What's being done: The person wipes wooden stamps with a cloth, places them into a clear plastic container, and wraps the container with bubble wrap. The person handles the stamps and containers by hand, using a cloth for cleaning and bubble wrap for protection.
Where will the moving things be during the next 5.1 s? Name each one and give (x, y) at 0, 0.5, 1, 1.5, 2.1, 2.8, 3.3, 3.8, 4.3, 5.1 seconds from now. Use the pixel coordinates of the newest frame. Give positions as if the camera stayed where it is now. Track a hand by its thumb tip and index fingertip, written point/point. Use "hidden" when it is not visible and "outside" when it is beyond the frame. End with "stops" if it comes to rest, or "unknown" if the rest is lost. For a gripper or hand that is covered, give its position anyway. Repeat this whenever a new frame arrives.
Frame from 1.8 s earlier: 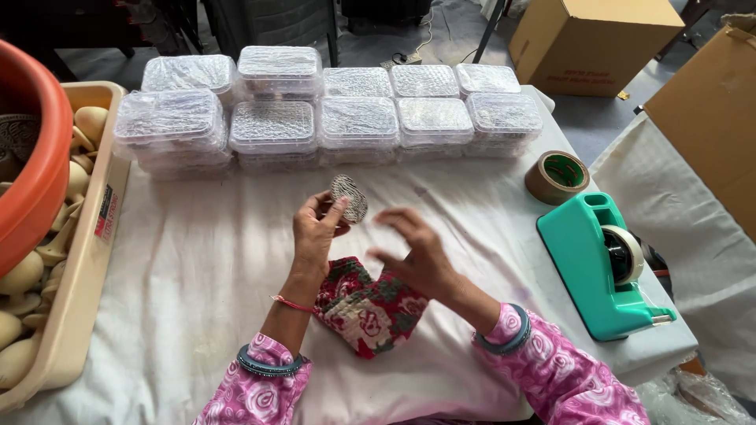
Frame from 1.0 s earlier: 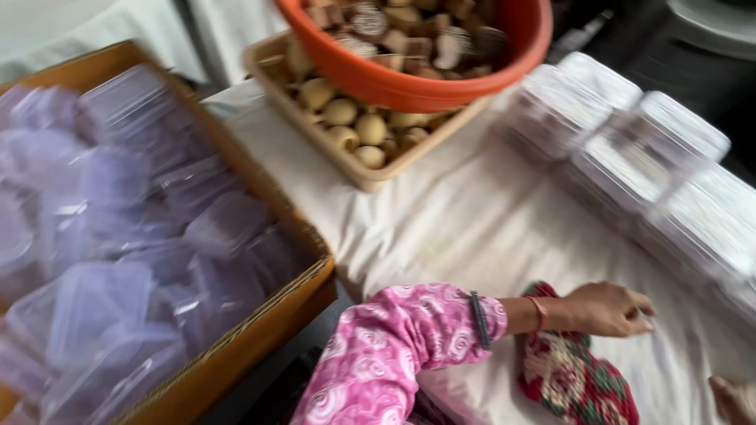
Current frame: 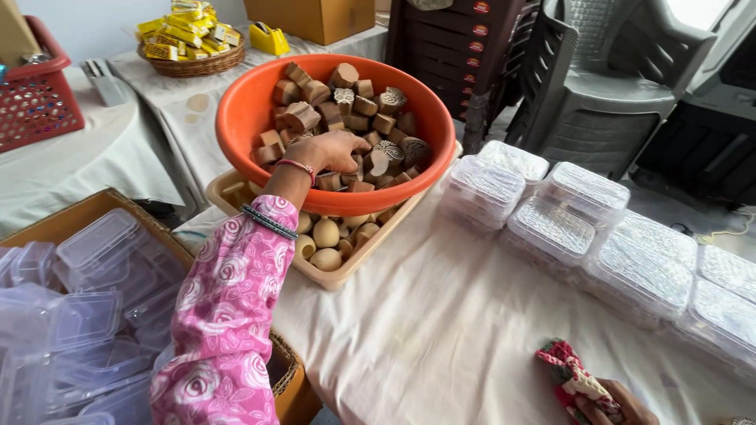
red floral knitted cloth: (575, 378) (574, 380) (625, 396) (645, 398) (608, 377) (588, 377) (592, 371) (614, 366) (603, 373) (597, 357)
small carved wooden stamp: hidden (349, 98) (542, 257) (584, 386) hidden hidden hidden hidden hidden hidden
paisley carved wooden stamp: (376, 164) (376, 164) (376, 164) (376, 164) (376, 164) (380, 145) (384, 127) (541, 327) (543, 341) (546, 362)
left hand: (352, 168)/(369, 149) (368, 119)/(358, 109) (531, 236)/(544, 251) (585, 366)/(598, 386) (366, 124)/(364, 110) (379, 170)/(376, 141) (381, 103)/(406, 109) (551, 297)/(564, 315) (563, 340)/(573, 357) (559, 317)/(581, 351)
right hand: (582, 394)/(587, 381) (577, 396)/(575, 382) (611, 406)/(624, 381) (614, 412)/(640, 395) (600, 388)/(604, 371) (585, 381)/(597, 371) (584, 388)/(595, 370) (592, 378)/(609, 366) (583, 392)/(598, 371) (593, 395)/(603, 358)

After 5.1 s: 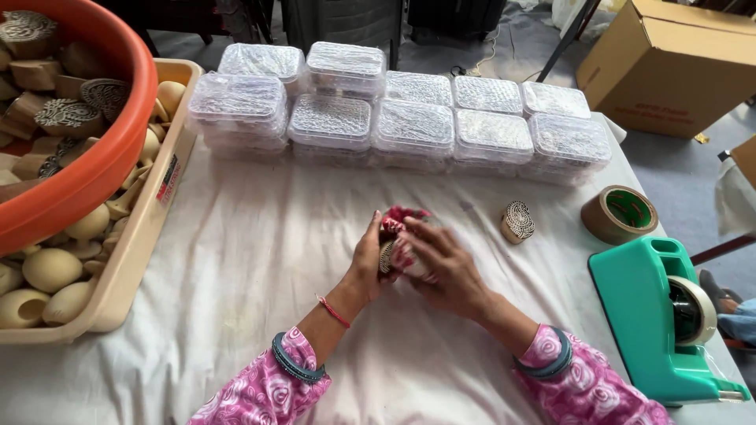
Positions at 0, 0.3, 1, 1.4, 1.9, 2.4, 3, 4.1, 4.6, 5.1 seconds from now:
red floral knitted cloth: (405, 242) (436, 236) (412, 226) (426, 217) (431, 243) (416, 236) (404, 241) (439, 238) (430, 237) (444, 225)
paisley carved wooden stamp: (387, 256) (412, 223) (390, 223) (403, 228) (397, 218) (393, 227) hidden (415, 228) (403, 222) (408, 228)
left hand: (378, 213)/(406, 232) (394, 214)/(416, 218) (397, 219)/(403, 208) (386, 205)/(405, 217) (411, 227)/(409, 216) (405, 234)/(389, 218) (396, 242)/(388, 224) (405, 219)/(421, 232) (390, 213)/(404, 212) (407, 223)/(402, 220)
right hand: (422, 268)/(416, 235) (417, 254)/(415, 226) (424, 263)/(411, 236) (428, 239)/(432, 216) (418, 252)/(426, 239) (422, 264)/(406, 234) (414, 280)/(396, 249) (429, 233)/(429, 226) (418, 265)/(414, 234) (434, 243)/(433, 218)

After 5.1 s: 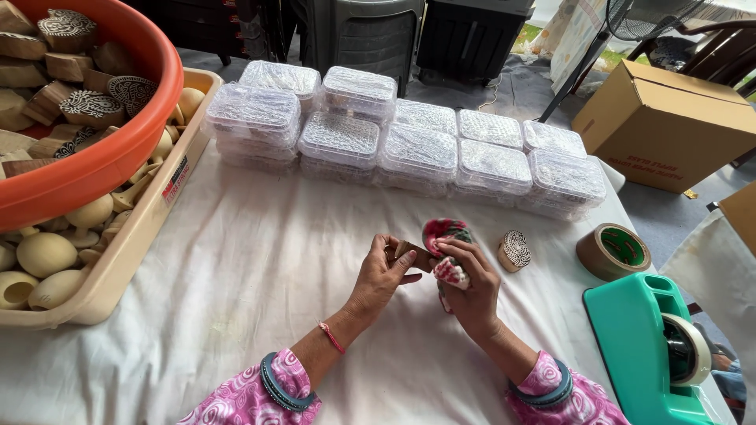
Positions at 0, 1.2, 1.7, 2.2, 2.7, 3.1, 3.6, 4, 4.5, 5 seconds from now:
red floral knitted cloth: (448, 254) (420, 251) (401, 273) (398, 270) (422, 252) (452, 257) (431, 257) (451, 252) (434, 253) (434, 257)
paisley carved wooden stamp: (410, 255) (401, 245) (400, 241) (399, 243) (404, 251) (408, 258) (409, 259) (416, 255) (409, 261) (406, 247)
left hand: (411, 249)/(405, 246) (410, 247)/(414, 237) (383, 236)/(404, 238) (380, 238)/(402, 244) (411, 248)/(415, 258) (416, 267)/(414, 245) (411, 265)/(409, 247) (413, 265)/(410, 242) (412, 264)/(409, 247) (420, 255)/(414, 246)
right hand: (436, 271)/(438, 246) (423, 289)/(421, 245) (410, 310)/(399, 271) (415, 313)/(392, 278) (429, 286)/(417, 251) (445, 259)/(444, 246) (437, 283)/(426, 248) (448, 263)/(450, 242) (438, 278)/(427, 243) (440, 279)/(433, 238)

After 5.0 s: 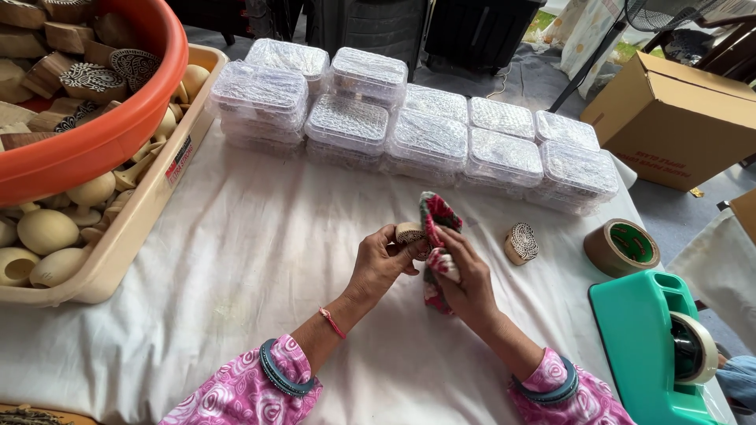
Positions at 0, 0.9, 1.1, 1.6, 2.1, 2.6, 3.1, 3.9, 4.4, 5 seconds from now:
red floral knitted cloth: (439, 248) (416, 247) (419, 247) (448, 246) (443, 262) (400, 278) (414, 250) (447, 255) (425, 266) (401, 299)
paisley carved wooden stamp: (411, 237) (397, 243) (401, 247) (410, 250) (402, 245) (395, 240) (392, 250) (413, 248) (402, 254) (376, 217)
left hand: (424, 245)/(419, 237) (395, 217)/(416, 218) (394, 222)/(416, 233) (391, 221)/(418, 234) (435, 255)/(422, 256) (375, 223)/(408, 239) (386, 223)/(409, 241) (432, 267)/(410, 231) (426, 265)/(412, 240) (391, 225)/(382, 208)
right hand: (444, 270)/(439, 229) (427, 285)/(417, 249) (426, 288)/(417, 249) (451, 267)/(444, 230) (435, 261)/(434, 240) (414, 307)/(395, 273) (425, 294)/(409, 267) (452, 271)/(441, 232) (438, 288)/(425, 256) (417, 332)/(409, 298)

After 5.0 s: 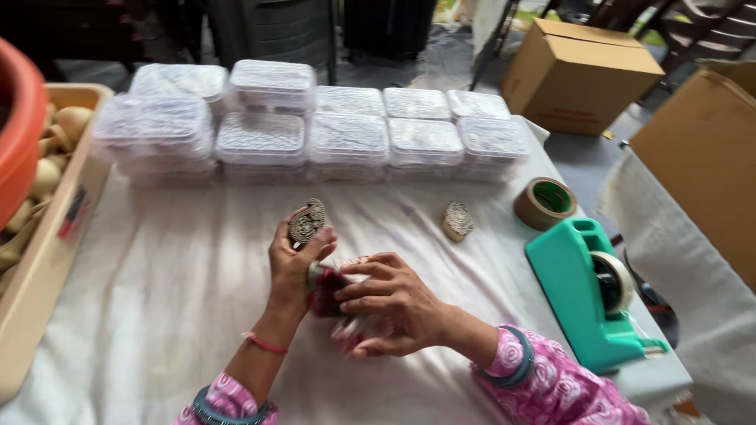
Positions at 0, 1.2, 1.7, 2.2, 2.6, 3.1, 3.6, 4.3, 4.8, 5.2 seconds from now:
red floral knitted cloth: (345, 301) (371, 326) (371, 326) (337, 334) (308, 298) (340, 268) (327, 278) (376, 321) stops
paisley carved wooden stamp: (307, 223) (499, 222) (476, 220) stops
small clear plastic container: hidden hidden hidden hidden outside outside outside (276, 252) (353, 234) (270, 210)
left hand: (322, 229)/(312, 213) (395, 294)/(392, 267) (392, 281)/(393, 268) (301, 240)/(311, 230) (112, 320)/(103, 336) outside outside (295, 290)/(256, 215) (289, 217)/(295, 201) (257, 213)/(271, 210)
right hand: (364, 331)/(349, 299) (489, 233)/(492, 202) (487, 228)/(496, 195) (359, 353)/(319, 303) (331, 304)/(314, 281) (359, 280)/(344, 254) (346, 293)/(330, 266) (368, 262)/(362, 251) (387, 209)/(371, 197) (367, 271)/(358, 227)

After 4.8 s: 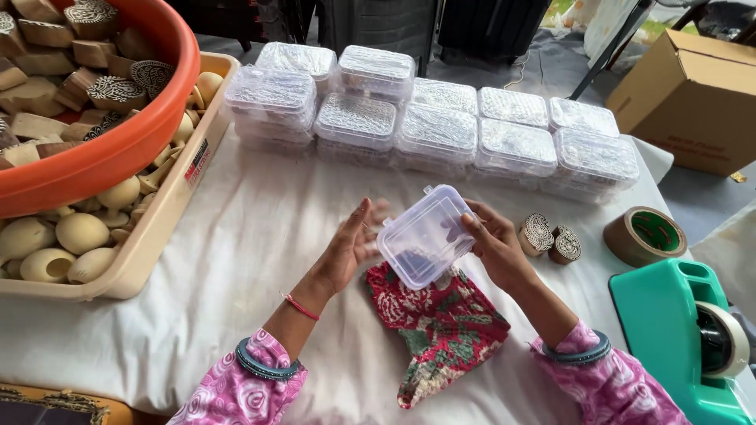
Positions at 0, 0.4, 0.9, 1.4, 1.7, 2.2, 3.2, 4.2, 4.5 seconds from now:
red floral knitted cloth: (439, 327) (439, 327) (438, 264) (440, 272) (440, 273) (445, 287) (419, 209) (417, 201) (415, 209)
small clear plastic container: (428, 236) (359, 200) (351, 205) (353, 208) (353, 212) (354, 216) (391, 226) (399, 256) (401, 264)
left hand: (373, 209)/(378, 194) (343, 200)/(354, 200) (335, 195)/(345, 201) (337, 198)/(341, 211) (338, 200)/(345, 208) (342, 203)/(348, 212) (362, 213)/(390, 204) (388, 223)/(417, 213) (405, 232)/(424, 226)
right hand: (466, 218)/(451, 203) (435, 275)/(433, 230) (474, 225)/(468, 214) (474, 238)/(484, 199) (460, 321)/(452, 262) (497, 304)/(488, 287) (428, 231)/(429, 203) (424, 202)/(416, 194) (419, 208)/(416, 202)

